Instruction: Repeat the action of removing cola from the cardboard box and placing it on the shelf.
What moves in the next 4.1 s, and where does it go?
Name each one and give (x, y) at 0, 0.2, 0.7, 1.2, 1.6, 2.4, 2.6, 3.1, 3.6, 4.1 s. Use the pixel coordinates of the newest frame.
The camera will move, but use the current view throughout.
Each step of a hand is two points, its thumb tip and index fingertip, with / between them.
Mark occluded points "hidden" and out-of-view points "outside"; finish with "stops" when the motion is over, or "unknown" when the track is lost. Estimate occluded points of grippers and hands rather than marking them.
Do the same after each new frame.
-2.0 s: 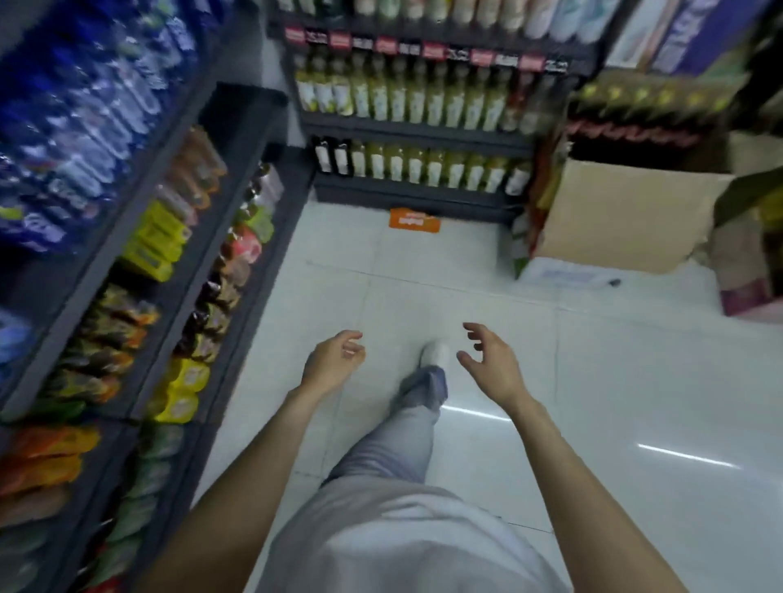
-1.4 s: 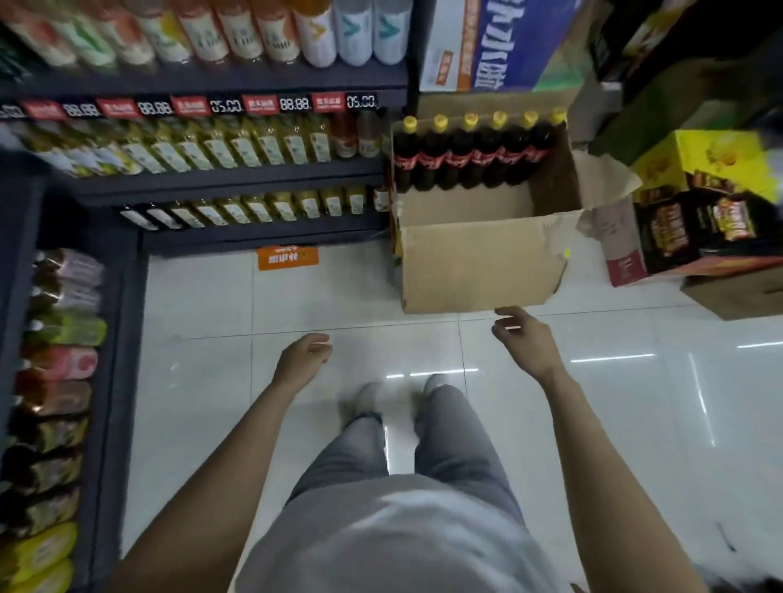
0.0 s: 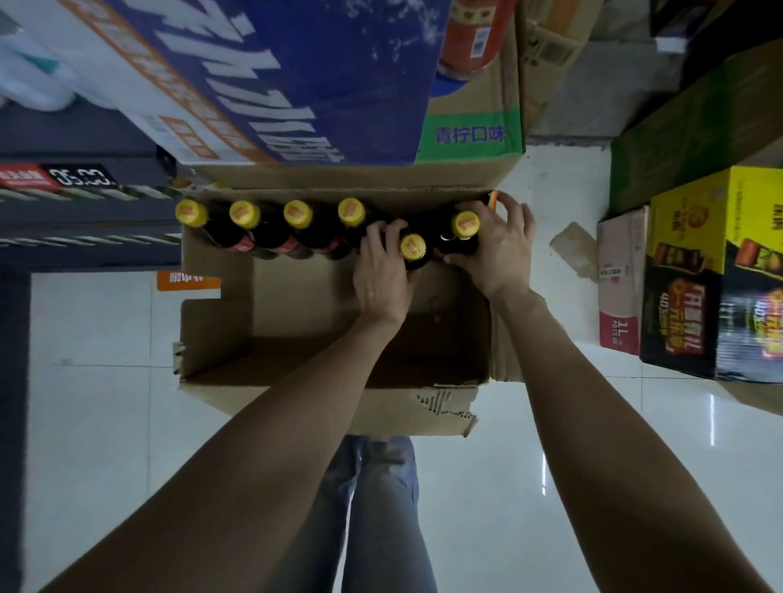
cola bottle with yellow cap: (458, 232) (469, 240) (393, 325) outside outside hidden hidden hidden hidden hidden
cola bottle with yellow cap: (412, 248) (414, 256) (160, 410) outside outside hidden hidden hidden hidden hidden
left hand: (413, 276)/(399, 228) (424, 285)/(403, 241) (227, 398)/(105, 374) outside outside unknown
right hand: (446, 253)/(464, 204) (453, 255)/(488, 211) (366, 319)/(411, 257) outside outside unknown

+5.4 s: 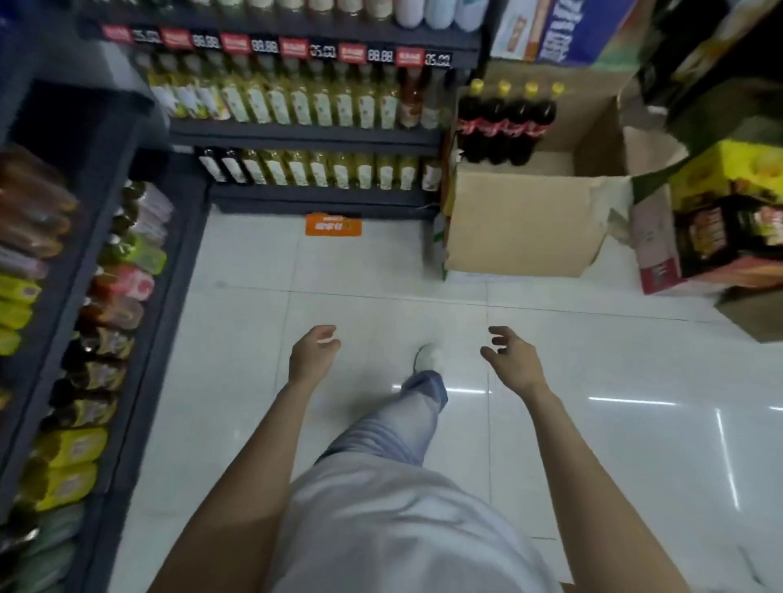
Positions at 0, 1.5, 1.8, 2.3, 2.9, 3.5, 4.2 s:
cola bottle with yellow cap: (536, 127) (569, 106) (588, 94) (611, 31) (346, 276) outside hidden
cola bottle with yellow cap: (513, 126) (547, 94) (550, 95) (579, 19) (363, 443) hidden hidden
left hand: (336, 343)/(337, 330) (534, 137)/(512, 119) (541, 130)/(516, 116) (544, 92)/(501, 86) (318, 399)/(277, 422) unknown
right hand: (483, 348)/(489, 330) (545, 139)/(560, 124) (563, 132)/(578, 114) (578, 95)/(590, 52) (323, 308)/(297, 278) outside unknown

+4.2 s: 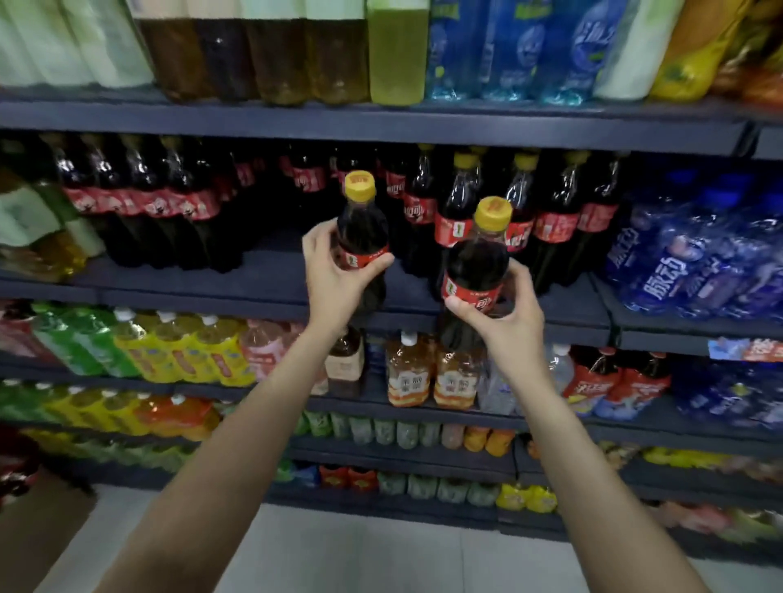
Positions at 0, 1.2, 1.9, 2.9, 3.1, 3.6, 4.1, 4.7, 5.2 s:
cola bottle with yellow cap: (473, 281) (404, 224) stops
cola bottle with yellow cap: (362, 245) (377, 207) stops
left hand: (388, 258)/(349, 230) (386, 236)/(358, 199) (572, 454)/(584, 450) outside unknown
right hand: (448, 298)/(488, 259) (393, 255)/(429, 211) (655, 524)/(648, 511) unknown

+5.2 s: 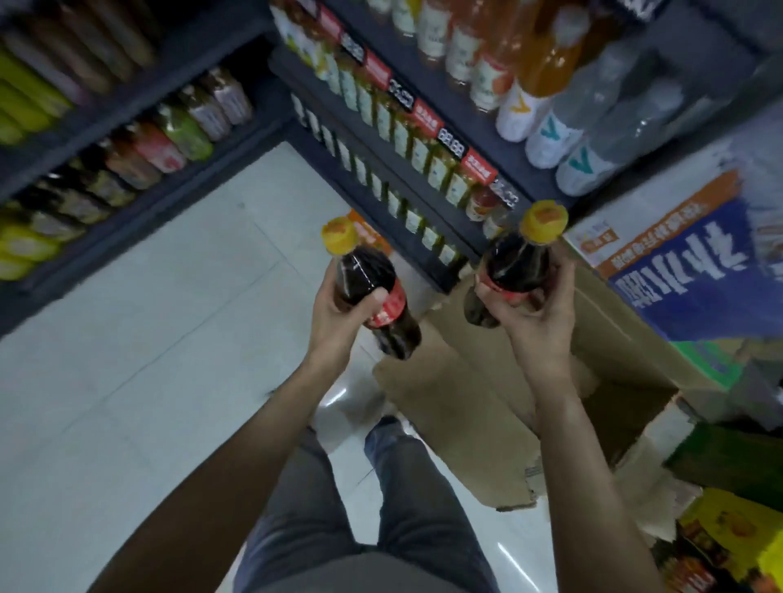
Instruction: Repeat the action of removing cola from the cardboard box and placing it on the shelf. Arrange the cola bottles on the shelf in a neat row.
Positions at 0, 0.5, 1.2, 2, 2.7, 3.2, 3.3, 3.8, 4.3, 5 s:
cola bottle with yellow cap: (511, 269) outside outside hidden outside hidden hidden hidden hidden hidden
cola bottle with yellow cap: (372, 291) outside hidden hidden hidden hidden hidden hidden hidden hidden
left hand: (394, 289)/(371, 259) outside unknown
right hand: (482, 293)/(529, 248) outside outside unknown

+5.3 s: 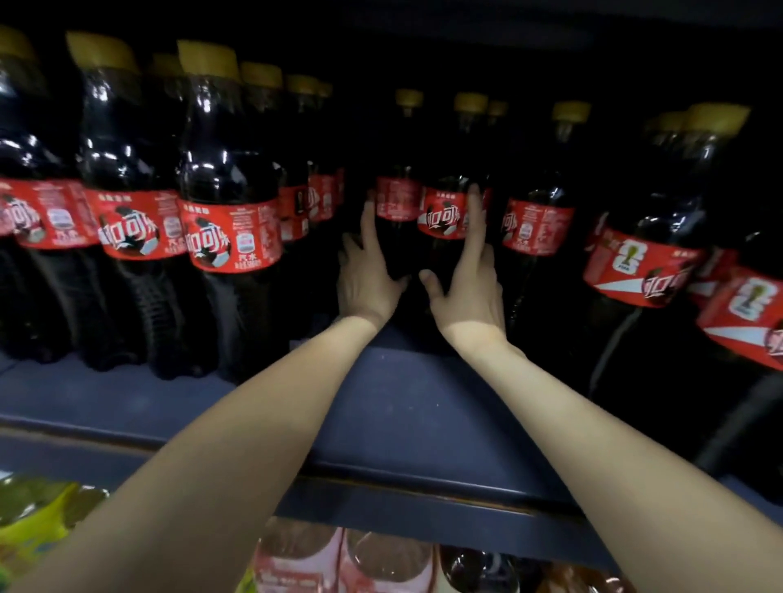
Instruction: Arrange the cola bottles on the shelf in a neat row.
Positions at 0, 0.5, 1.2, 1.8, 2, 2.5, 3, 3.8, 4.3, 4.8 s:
cola bottle with yellow cap: (749, 318) (749, 318) (749, 318) (749, 318) (749, 318) (749, 318) outside (530, 277) (482, 270) (338, 253)
cola bottle with yellow cap: (640, 269) (640, 269) (640, 269) (640, 269) (640, 269) (640, 269) (639, 271) (356, 230) (344, 224) (369, 220)
cola bottle with yellow cap: (398, 199) (403, 204) (383, 197) (320, 193) (320, 193) (320, 193) (320, 193) hidden hidden hidden
cola bottle with yellow cap: (448, 214) (446, 217) (445, 214) (397, 211) (370, 207) (366, 199) (366, 199) hidden hidden hidden
left hand: (410, 272)/(363, 200) (403, 257)/(366, 195) (389, 259)/(359, 196) (353, 293)/(366, 228) (285, 288)/(306, 241) (387, 318)/(407, 279) (641, 337)/(568, 244) (376, 279)/(313, 219) (358, 285)/(303, 219) (254, 319)/(194, 210)
right hand: (428, 269)/(477, 185) (427, 273)/(476, 184) (432, 271)/(472, 185) (379, 268)/(442, 185) (351, 264)/(412, 199) (454, 300)/(461, 250) (775, 382)/outside (489, 339)/(581, 271) (443, 331)/(523, 261) (299, 315)/(387, 253)

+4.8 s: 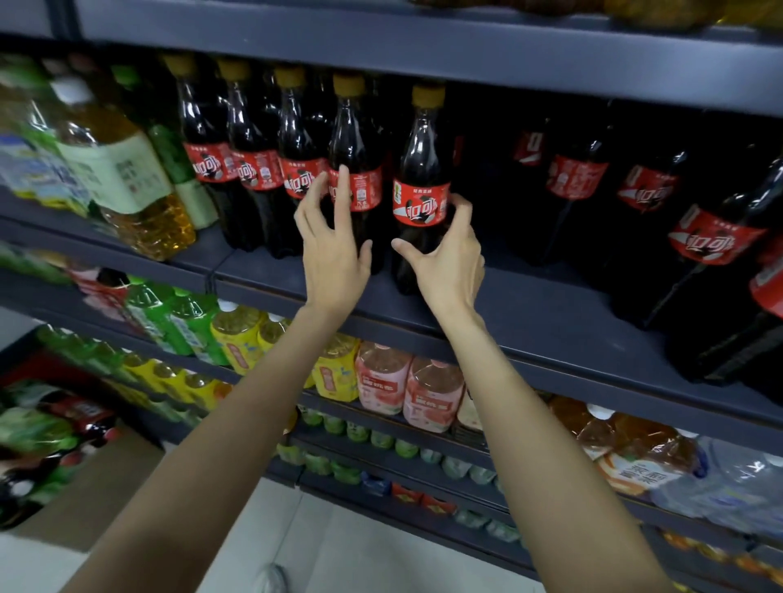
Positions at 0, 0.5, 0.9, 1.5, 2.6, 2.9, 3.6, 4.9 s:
cola bottle with yellow cap: (530, 148) (530, 148) (530, 148) (530, 148) (507, 147) (508, 145) (519, 142) hidden
cola bottle with yellow cap: (575, 178) (575, 178) (575, 178) (577, 173) (567, 170) (566, 169) (566, 170) (487, 160)
left hand: (367, 236)/(338, 172) (370, 236)/(343, 169) (409, 249)/(401, 213) (502, 205)/(485, 152) (495, 208)/(512, 159) (486, 209)/(500, 158) (504, 201)/(506, 148) (409, 241)/(390, 204)
right hand: (394, 237)/(452, 197) (394, 242)/(443, 190) (466, 254)/(489, 221) (514, 210)/(609, 175) (533, 210)/(607, 152) (532, 210)/(605, 153) (530, 209)/(603, 152) (464, 208)/(516, 153)

